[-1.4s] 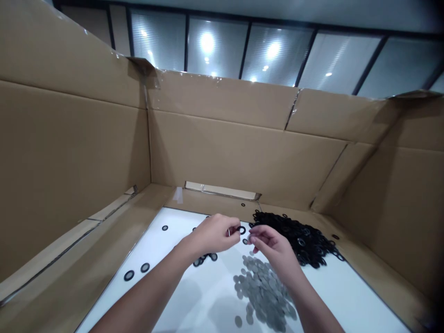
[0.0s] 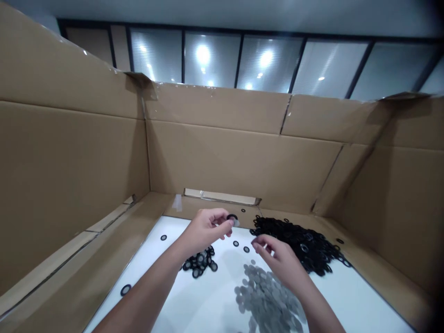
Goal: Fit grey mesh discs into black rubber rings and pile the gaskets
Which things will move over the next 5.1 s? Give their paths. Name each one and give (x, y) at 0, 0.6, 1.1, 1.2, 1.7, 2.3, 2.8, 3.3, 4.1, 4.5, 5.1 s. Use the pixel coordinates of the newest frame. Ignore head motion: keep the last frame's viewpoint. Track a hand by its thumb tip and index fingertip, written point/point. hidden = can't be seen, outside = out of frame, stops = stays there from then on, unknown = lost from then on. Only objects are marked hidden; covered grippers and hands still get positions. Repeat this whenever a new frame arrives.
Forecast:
black rubber ring: (232, 219) (220, 202) (222, 203) (223, 204) (225, 202) (224, 205) (224, 209) (221, 210) (219, 206) (220, 212) (218, 214)
grey mesh disc: (235, 222) (228, 214) (221, 206) (223, 207) (227, 204) (226, 205) (225, 209) (222, 210) (220, 206) (220, 212) (218, 214)
left hand: (234, 221)/(233, 229) (216, 204)/(227, 212) (219, 201)/(219, 203) (220, 202)/(222, 204) (221, 203)/(223, 204) (226, 209)/(223, 207) (222, 211)/(219, 212) (227, 210)/(221, 211) (220, 204)/(218, 210) (224, 212)/(218, 219) (222, 216)/(218, 220)
right hand: (256, 245)/(253, 251) (227, 205)/(226, 208) (229, 206)/(225, 212) (229, 206)/(225, 211) (236, 204)/(231, 205) (234, 205)/(228, 211) (231, 206)/(226, 211) (227, 209)/(227, 220) (228, 204)/(228, 218) (228, 209)/(226, 224) (224, 210)/(224, 224)

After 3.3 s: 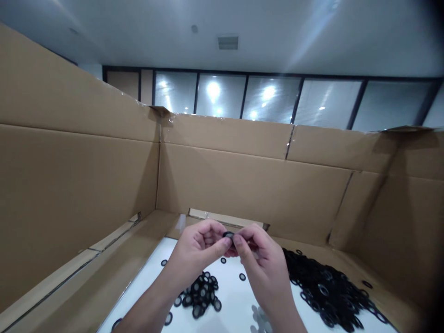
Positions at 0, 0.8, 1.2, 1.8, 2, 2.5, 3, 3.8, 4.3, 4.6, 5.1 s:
black rubber ring: (229, 238) (227, 233) (227, 240) (225, 242) (228, 240) (224, 246) (234, 242) (222, 250) (229, 249) (229, 258) (236, 247)
grey mesh disc: (230, 238) (227, 233) (227, 240) (225, 242) (228, 239) (224, 246) (234, 242) (222, 250) (229, 248) (229, 257) (236, 245)
left hand: (234, 238)/(228, 239) (228, 231)/(225, 237) (232, 240)/(226, 247) (230, 244)/(226, 249) (231, 241)/(228, 247) (229, 248)/(220, 251) (235, 243)/(232, 247) (231, 257)/(218, 255) (235, 246)/(230, 255) (238, 260)/(226, 264) (238, 243)/(234, 250)
right hand: (235, 237)/(234, 250) (236, 231)/(235, 247) (236, 237)/(233, 254) (231, 237)/(231, 253) (234, 237)/(233, 253) (234, 240)/(232, 256) (244, 241)/(238, 254) (229, 245)/(230, 268) (236, 241)/(239, 266) (233, 246)/(243, 270) (245, 240)/(234, 255)

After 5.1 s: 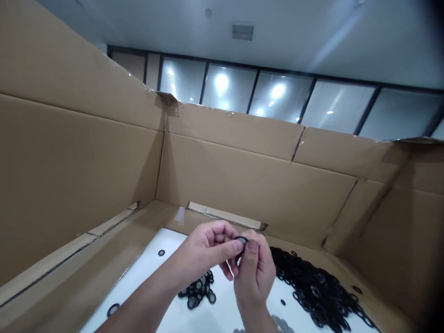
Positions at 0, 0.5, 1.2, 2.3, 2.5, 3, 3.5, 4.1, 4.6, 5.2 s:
black rubber ring: (241, 245) (239, 245) (226, 249) (232, 253) (231, 252) (234, 240) (233, 248) (228, 252) (231, 243) (235, 249)
grey mesh disc: (241, 243) (235, 246) (226, 249) (232, 252) (233, 248) (235, 240) (233, 247) (228, 251) (231, 243) (235, 248)
left hand: (245, 242)/(238, 248) (243, 241)/(237, 250) (231, 251)/(225, 257) (238, 254)/(230, 261) (234, 253)/(225, 262) (237, 236)/(232, 248) (237, 245)/(230, 251) (234, 252)/(223, 257) (236, 243)/(230, 251) (239, 248)/(229, 257)
right hand: (251, 239)/(238, 253) (247, 238)/(246, 264) (235, 242)/(234, 268) (241, 244)/(236, 271) (241, 247)/(235, 270) (238, 242)/(237, 262) (239, 247)/(237, 269) (232, 252)/(232, 268) (239, 238)/(236, 263) (244, 242)/(236, 264)

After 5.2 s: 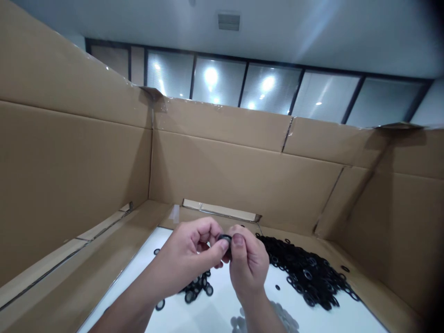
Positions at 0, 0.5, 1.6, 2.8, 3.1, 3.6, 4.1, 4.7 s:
black rubber ring: (225, 241) (225, 237) (211, 253) (224, 238) (220, 239) (224, 234) (220, 230) (220, 230)
grey mesh disc: (225, 240) hidden (211, 253) (224, 238) (221, 239) (224, 234) (220, 230) (220, 230)
left hand: (228, 240)/(219, 249) (228, 233)/(224, 240) (217, 254)/(200, 259) (224, 237)/(222, 245) (223, 236)/(220, 244) (224, 235)/(220, 240) (222, 230)/(222, 232) (223, 231)/(219, 234)
right hand: (234, 233)/(227, 256) (234, 233)/(227, 253) (220, 244)/(223, 271) (232, 231)/(228, 257) (229, 232)/(226, 257) (228, 230)/(226, 245) (227, 228)/(222, 249) (228, 226)/(225, 249)

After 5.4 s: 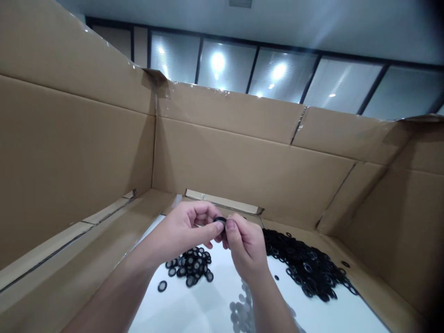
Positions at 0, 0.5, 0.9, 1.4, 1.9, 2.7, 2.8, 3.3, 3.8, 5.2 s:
black rubber ring: (220, 224) (215, 230) (225, 227) (224, 223) (232, 224) (217, 229) (215, 229) (231, 218) (225, 220) (233, 229)
grey mesh disc: (220, 224) (223, 226) (225, 227) (224, 223) (232, 224) (231, 220) (231, 220) (231, 218) hidden (233, 229)
left hand: (227, 227)/(222, 230) (222, 233)/(209, 233) (224, 229)/(222, 230) (225, 225)/(219, 229) (227, 220)/(222, 226) (210, 235)/(204, 240) (206, 232)/(199, 237) (225, 213)/(223, 215) (226, 214)/(230, 214) (230, 230)/(225, 238)
right hand: (229, 221)/(225, 245) (221, 231)/(219, 252) (232, 226)/(231, 248) (232, 221)/(228, 232) (228, 222)/(236, 234) (219, 230)/(225, 243) (217, 228)/(223, 242) (232, 219)/(226, 231) (230, 218)/(227, 238) (241, 226)/(236, 244)

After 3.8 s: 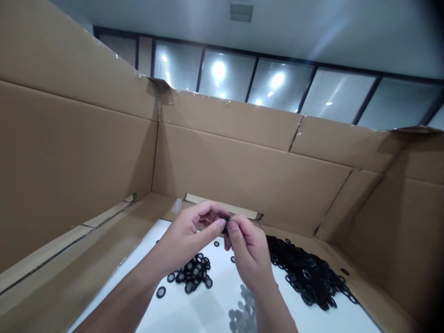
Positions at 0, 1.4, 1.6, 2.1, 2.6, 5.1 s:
black rubber ring: (226, 225) (234, 235) (232, 234) (232, 231) (233, 229) hidden
left hand: (228, 219)/(231, 219) (231, 235)/(226, 243) (230, 233)/(224, 247) (229, 230)/(222, 247) (233, 229)/(226, 246) unknown
right hand: (231, 223)/(228, 243) (242, 231)/(236, 249) (240, 227)/(236, 249) (234, 227)/(233, 247) (238, 225)/(233, 245) unknown

